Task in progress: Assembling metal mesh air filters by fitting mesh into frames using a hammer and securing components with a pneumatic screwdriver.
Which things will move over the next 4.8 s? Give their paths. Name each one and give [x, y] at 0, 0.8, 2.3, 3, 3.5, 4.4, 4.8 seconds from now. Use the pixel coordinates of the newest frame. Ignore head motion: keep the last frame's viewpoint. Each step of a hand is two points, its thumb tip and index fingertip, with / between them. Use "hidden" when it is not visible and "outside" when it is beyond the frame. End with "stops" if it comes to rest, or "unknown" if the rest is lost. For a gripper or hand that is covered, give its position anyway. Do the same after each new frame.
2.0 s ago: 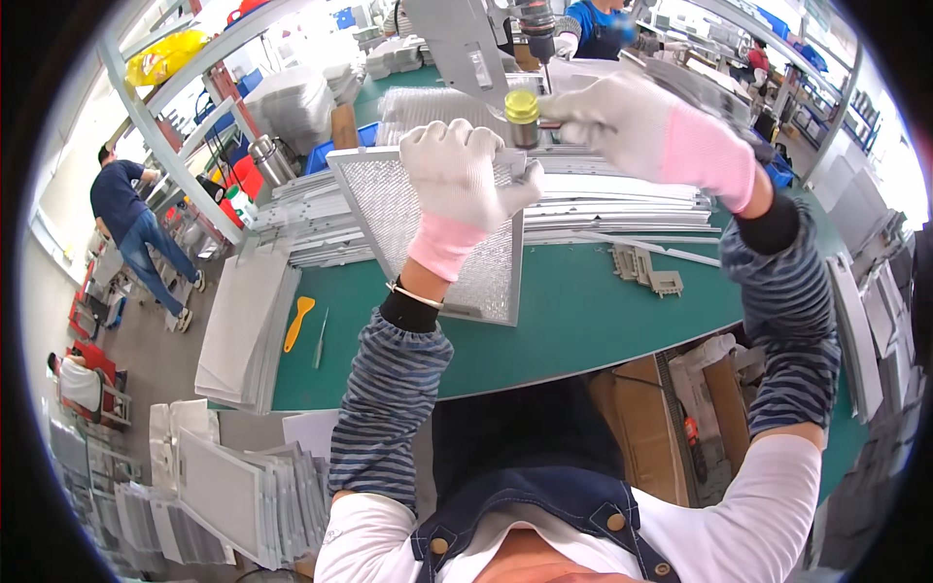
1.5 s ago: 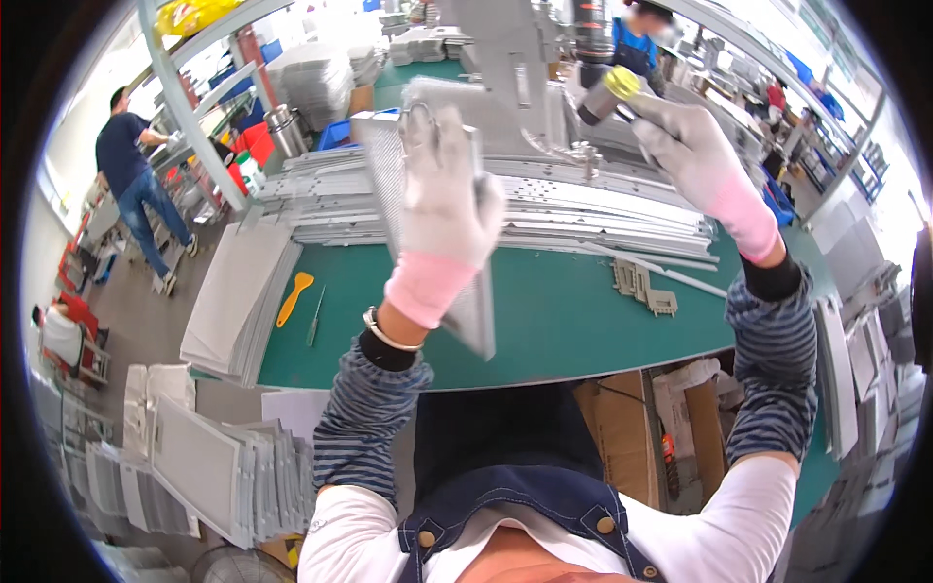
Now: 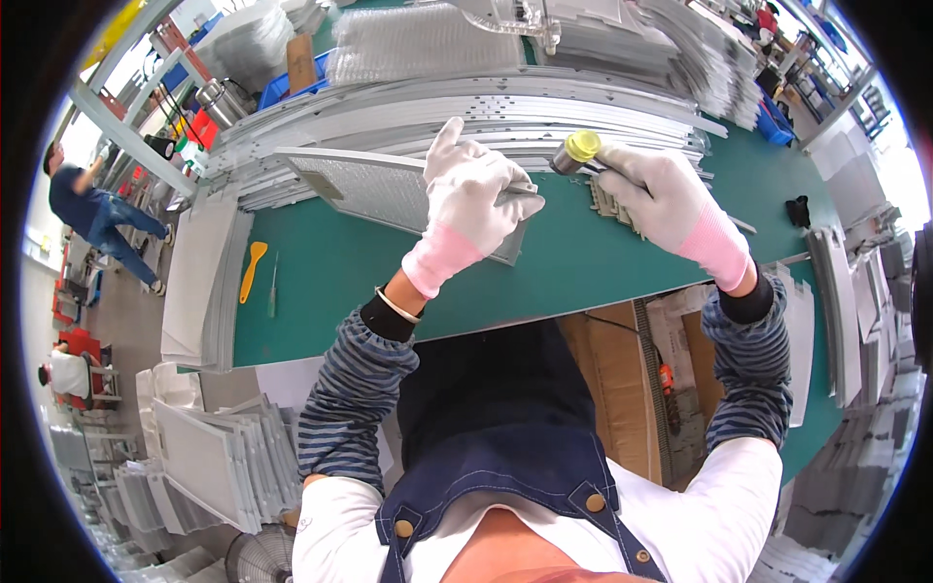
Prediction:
framed metal mesh filter: [401, 197] [402, 190] [408, 186] [405, 191] [393, 194] [398, 190] [390, 299]
hammer with yellow tip: [620, 168] [602, 156] [566, 266] stops
orange and black corded screwdriver: [668, 385] [668, 385] [668, 385] [824, 230] [510, 83] [381, 142] [765, 292]
left hand: [534, 206]/[523, 191] [534, 196]/[524, 184] [518, 224]/[508, 206] [531, 218]/[532, 170] [529, 217]/[526, 207] [532, 243]/[519, 215] [450, 384]/[426, 354]
right hand: [606, 180]/[592, 147] [588, 168]/[574, 148] [675, 405]/[680, 402] [868, 252]/[830, 200] [479, 51]/[477, 73] [555, 129]/[477, 178] [795, 303]/[770, 301]

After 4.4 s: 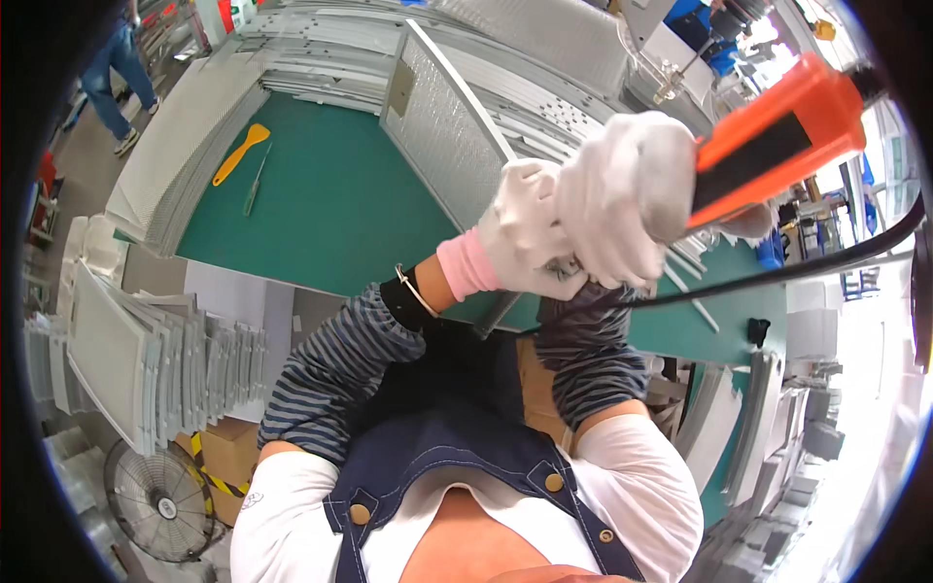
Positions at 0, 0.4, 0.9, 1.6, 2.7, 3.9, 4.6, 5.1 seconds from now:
framed metal mesh filter: [452, 143] [386, 248] [384, 264] [319, 179] [171, 223] [101, 287] [101, 287] hidden
orange and black corded screwdriver: [714, 168] [727, 384] [631, 422] hidden hidden [630, 418] stops
notched metal mesh sheet: hidden hidden hidden hidden hidden [221, 116] [175, 125] hidden
corrugated metal mesh sheet: hidden hidden hidden hidden hidden [589, 9] [522, 0] outside
left hand: [577, 263]/[582, 234] [418, 361]/[411, 324] [329, 310]/[323, 306] [349, 219]/[357, 180] [118, 301]/[111, 307] [263, 98]/[240, 62] [253, 67]/[256, 36] unknown
right hand: [747, 226]/[655, 211] [744, 401]/[724, 392] [623, 412]/[625, 418] [471, 302]/[468, 251] [473, 281]/[481, 241] [610, 56]/[607, 45] [546, 28]/[544, 16] outside

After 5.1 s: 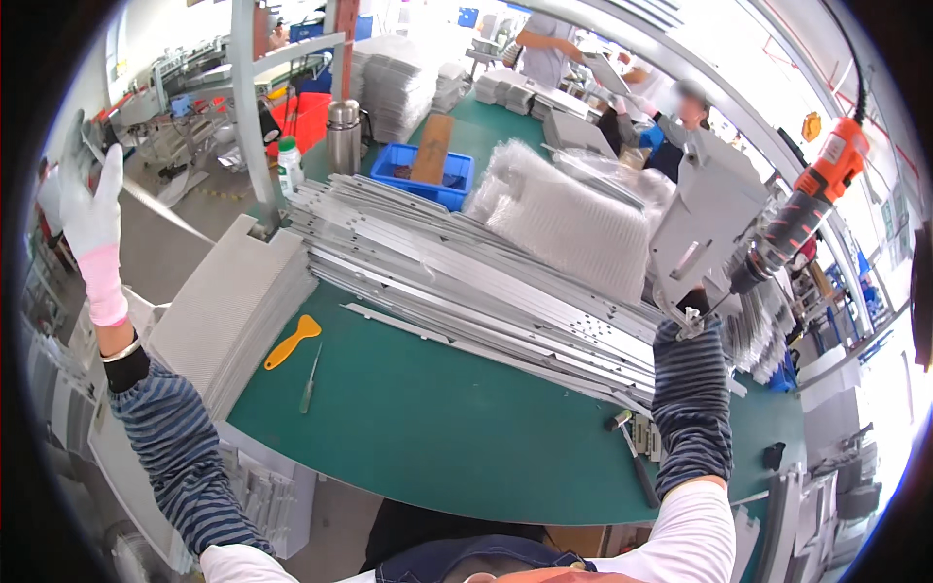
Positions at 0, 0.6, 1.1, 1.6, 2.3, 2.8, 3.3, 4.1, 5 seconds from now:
notched metal mesh sheet: [131, 197] [498, 432] [502, 448] [504, 463] [504, 458] [489, 451] [504, 460] [504, 465] [482, 463]
corrugated metal mesh sheet: [612, 197] [826, 356] [598, 483] [522, 453] hidden hidden hidden hidden hidden
notched metal mesh sheet: hidden [721, 576] [721, 576] [721, 576] [721, 576] [717, 566] [710, 512] [515, 463] hidden
left hand: [114, 145]/[93, 115] [282, 330]/[335, 274] [465, 342]/[489, 340] [475, 346]/[504, 337] [468, 357]/[479, 337] [457, 346]/[468, 337] [465, 344]/[482, 338] [474, 355]/[497, 342] [430, 346]/[454, 337]
right hand: [645, 208]/[646, 198] [858, 359]/[863, 348] [618, 491]/[621, 466] [563, 462]/[563, 437] [607, 482]/[606, 467] [717, 566]/[732, 564] [755, 559]/[769, 543] [558, 468]/[560, 448] [520, 515]/[526, 488]

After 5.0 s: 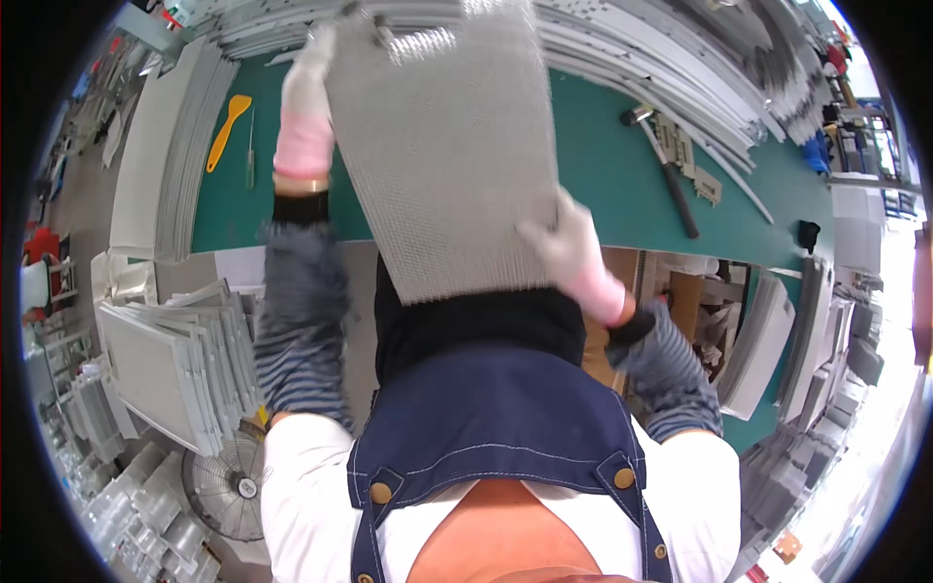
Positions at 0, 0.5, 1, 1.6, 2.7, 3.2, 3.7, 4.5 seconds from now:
notched metal mesh sheet: [449, 160] [527, 271] [532, 244] [514, 247] [507, 242] [510, 237] [516, 236] [492, 244]
beige plastic latch plate: [707, 187] [707, 187] [708, 186] [558, 91] [535, 126] [529, 136] [527, 149] [539, 132]
left hand: [342, 40]/[375, 24] [431, 151]/[464, 103] [532, 168]/[531, 156] [517, 172]/[560, 135] [493, 136]/[488, 133] [488, 127]/[490, 125] [492, 108]/[485, 70] [493, 114]/[501, 106]
right hand: [524, 234]/[526, 197] [592, 197]/[584, 172] [698, 200]/[703, 176] [588, 107]/[580, 84] [554, 125]/[539, 108] [551, 133]/[527, 119] [547, 183]/[549, 161] [541, 160]/[531, 151]

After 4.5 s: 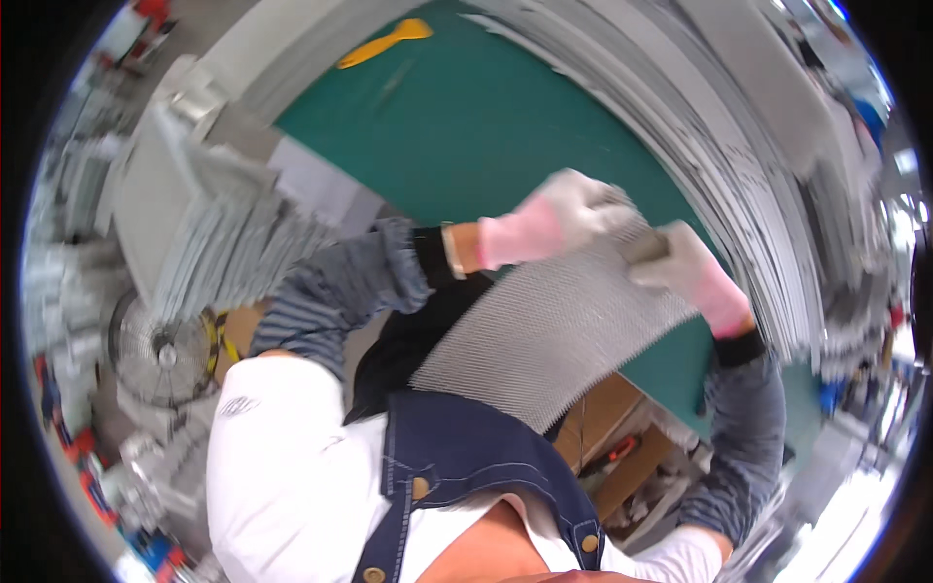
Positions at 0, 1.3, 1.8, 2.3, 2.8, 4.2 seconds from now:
notched metal mesh sheet: [547, 321] [550, 317] [584, 328] [595, 354] [560, 357] [621, 429]
beige plastic latch plate: [641, 248] [653, 263] [716, 310] [754, 394] [705, 383] [778, 547]
long aluminum frame strip: hidden hidden [757, 322] [625, 170] [604, 151] [663, 293]
left hand: [625, 213]/[630, 209] [590, 176]/[593, 183] [598, 220]/[612, 190] [629, 257]/[661, 209] [628, 242]/[658, 226] [612, 254]/[626, 193]
right hand: [632, 276]/[626, 261] [711, 232]/[704, 216] [751, 299]/[754, 285] [744, 348]/[748, 306] [705, 310]/[696, 270] [726, 443]/[725, 421]

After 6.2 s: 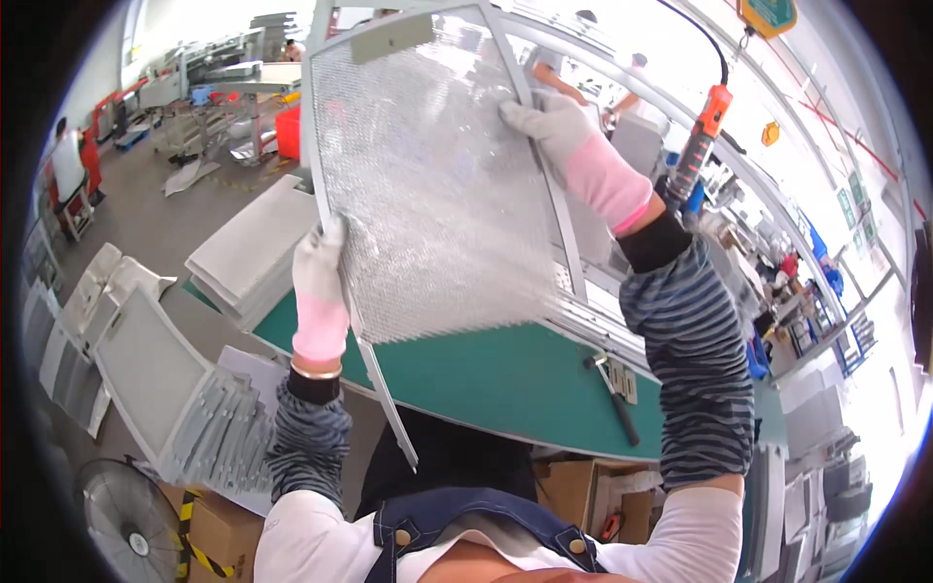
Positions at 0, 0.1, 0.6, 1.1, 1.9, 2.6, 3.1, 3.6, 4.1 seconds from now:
notched metal mesh sheet: [437, 182] [392, 163] [472, 381] [478, 467] [488, 473] [506, 322] [540, 463] [543, 485] [517, 472]
beige plastic latch plate: [392, 38] [329, 29] [356, 364] [380, 440] [402, 441] [436, 222] hidden hidden hidden
long aluminum frame strip: [315, 102] [259, 92] [335, 331] [365, 452] [391, 461] [399, 239] [644, 437] [632, 497] [479, 399]
left hand: [337, 216]/[356, 216] [294, 204]/[316, 197] [451, 404]/[472, 391] [473, 420]/[468, 407] [522, 453]/[491, 431] [436, 377]/[437, 367] [544, 426]/[540, 421] [497, 430]/[489, 421] [471, 428]/[463, 407]
right hand: [498, 106]/[496, 115] [472, 136]/[466, 139] [581, 352]/[588, 347] [557, 445]/[541, 436] [564, 473]/[544, 431] [607, 387]/[607, 375] [546, 454]/[550, 421] [511, 436]/[514, 426] [508, 422]/[509, 418]

